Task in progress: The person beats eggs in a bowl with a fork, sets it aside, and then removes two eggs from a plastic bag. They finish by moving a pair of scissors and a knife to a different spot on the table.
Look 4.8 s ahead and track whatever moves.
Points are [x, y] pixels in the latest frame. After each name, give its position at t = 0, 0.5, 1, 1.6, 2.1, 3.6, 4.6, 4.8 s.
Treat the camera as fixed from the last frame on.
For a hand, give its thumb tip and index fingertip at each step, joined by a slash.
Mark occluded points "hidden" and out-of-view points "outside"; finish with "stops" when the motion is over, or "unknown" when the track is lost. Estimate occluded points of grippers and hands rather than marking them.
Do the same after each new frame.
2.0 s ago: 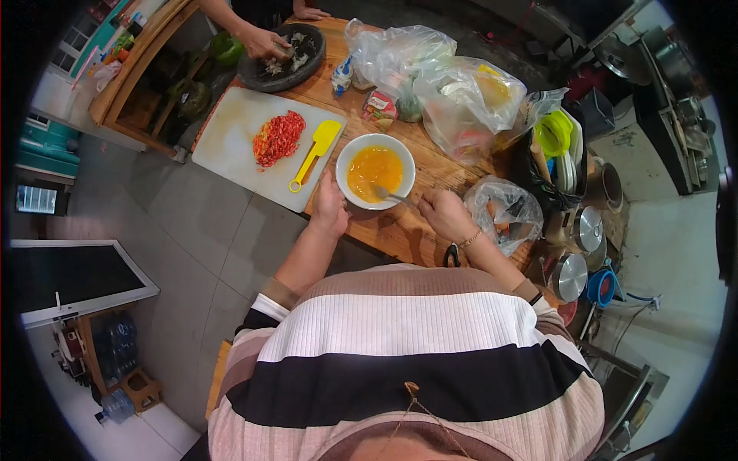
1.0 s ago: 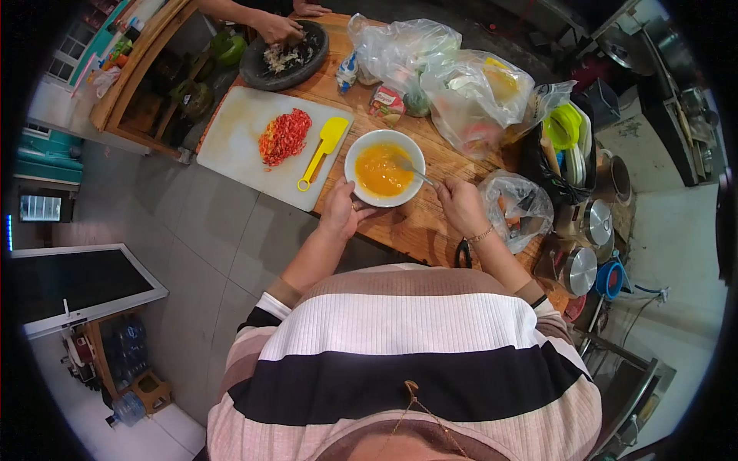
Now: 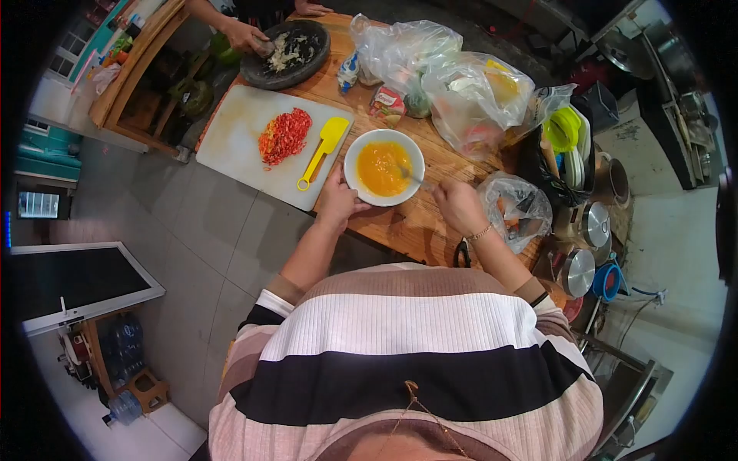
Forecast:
metal fork: [415, 179] [409, 176] [405, 195] [408, 195] [414, 184] [408, 182] [404, 188] [401, 198]
left hand: [360, 191]/[350, 163] [353, 184]/[346, 170] [363, 194]/[355, 163] [361, 191]/[356, 158] [362, 190]/[356, 158] [354, 190]/[356, 153] [365, 193]/[367, 157] [358, 188]/[366, 151]
right hand: [433, 193]/[439, 199] [434, 186]/[440, 194] [428, 197]/[435, 204] [431, 197]/[438, 205] [432, 194]/[439, 200] [425, 194]/[432, 202] [427, 202]/[431, 211] [422, 209]/[428, 219]

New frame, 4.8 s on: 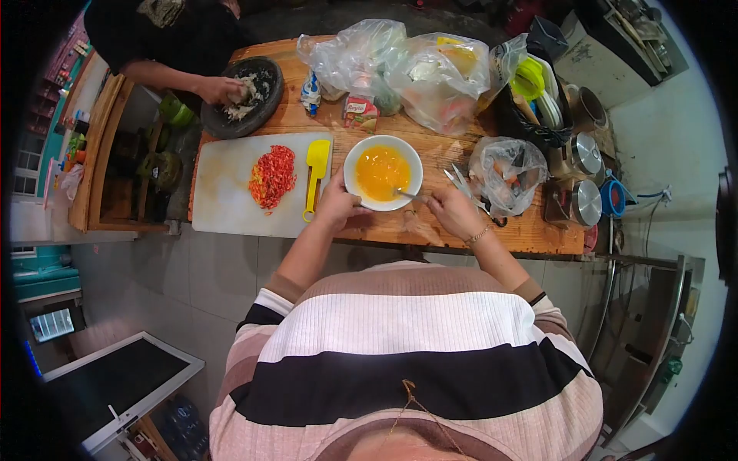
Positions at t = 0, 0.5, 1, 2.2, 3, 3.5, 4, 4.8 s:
metal fork: [409, 196] [412, 183] [410, 180] [405, 186] [389, 198] stops
left hand: [363, 200]/[357, 163] [351, 188]/[345, 158] [365, 201]/[354, 166] [363, 203]/[357, 169] [330, 173]/[357, 171] [320, 159]/[352, 161] [330, 160]/[332, 155] [489, 189]/[493, 151]
right hand: [429, 198]/[437, 206] [427, 195]/[433, 204] [427, 194]/[430, 200] [418, 199]/[421, 210] [422, 174]/[411, 190] [410, 182]/[405, 201] [414, 201]/[416, 206] [509, 185]/[514, 172]

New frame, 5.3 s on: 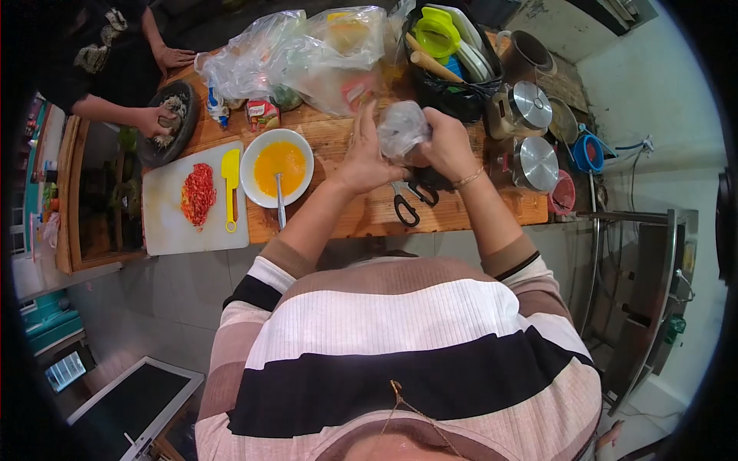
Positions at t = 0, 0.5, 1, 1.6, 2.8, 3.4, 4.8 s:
clear plastic bag with eggshells: [402, 133] [350, 145] [358, 175] [358, 168] [341, 154] [334, 145] [365, 158]
left hand: [406, 158]/[383, 110] [353, 144]/[355, 133] [358, 167]/[362, 150] [365, 148]/[377, 150] [354, 155]/[351, 145] [340, 138]/[346, 135] [375, 161]/[373, 141]
right hand: [422, 139]/[421, 125] [364, 185]/[385, 131] [366, 218]/[381, 159] [371, 204]/[380, 159] [359, 163]/[357, 171] [366, 123]/[370, 148] [380, 160]/[378, 157]

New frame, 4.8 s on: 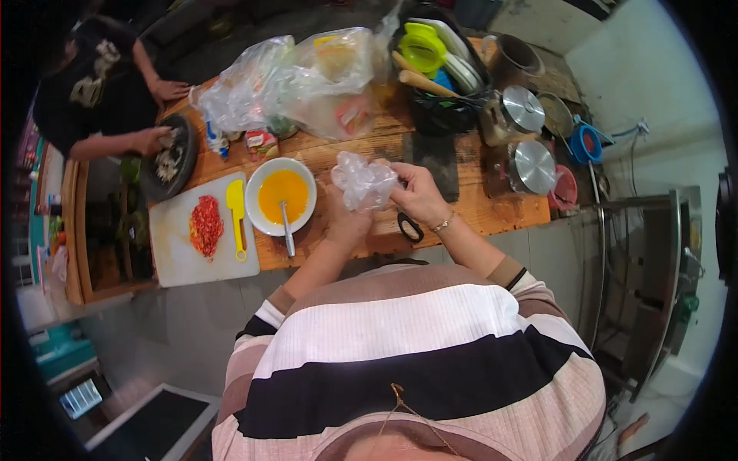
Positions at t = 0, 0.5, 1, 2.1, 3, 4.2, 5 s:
clear plastic bag with eggshells: [364, 182] [366, 195] [390, 216] [494, 263] [513, 229] [558, 189] [558, 189]
left hand: [374, 185]/[371, 165] [377, 219]/[378, 198] [410, 258]/[417, 243] [524, 292]/[551, 271] [579, 233]/[579, 222] [591, 201]/[587, 210] [613, 247]/[613, 232]
right hand: [379, 183]/[377, 179] [383, 207]/[391, 208] [408, 262]/[408, 266] [563, 297]/[556, 288] [578, 242]/[588, 228] [550, 247]/[549, 245] [584, 231]/[572, 220]

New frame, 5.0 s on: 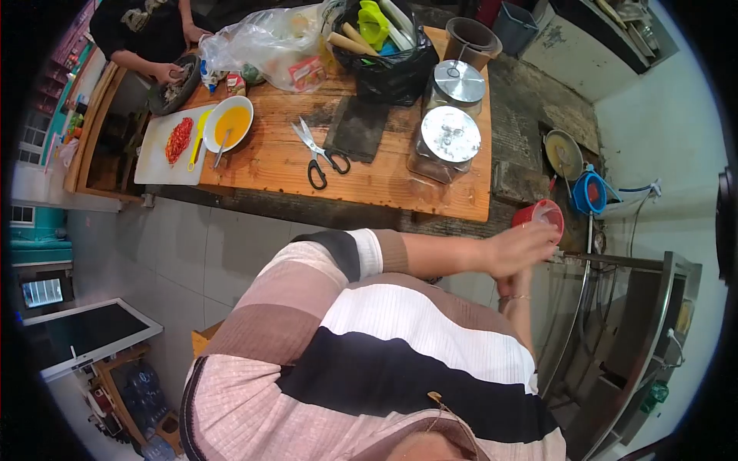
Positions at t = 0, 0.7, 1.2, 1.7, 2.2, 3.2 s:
black-handled scissors: [317, 152] [317, 152] [313, 145] [315, 150] [309, 146] [440, 110]
flat dark rectangular slab: [356, 129] [356, 129] [357, 127] [380, 140] [377, 139] [371, 130]
left hand: [547, 257]/[556, 242] [385, 194]/[393, 204] [335, 164]/[332, 149] [321, 171]/[323, 153] [330, 165]/[303, 156] [454, 151]/[422, 121]
right hand: [528, 244]/[518, 231] [423, 245]/[428, 224] [361, 161]/[361, 152] [383, 176]/[386, 174] [374, 194]/[372, 179] [478, 149]/[477, 138]

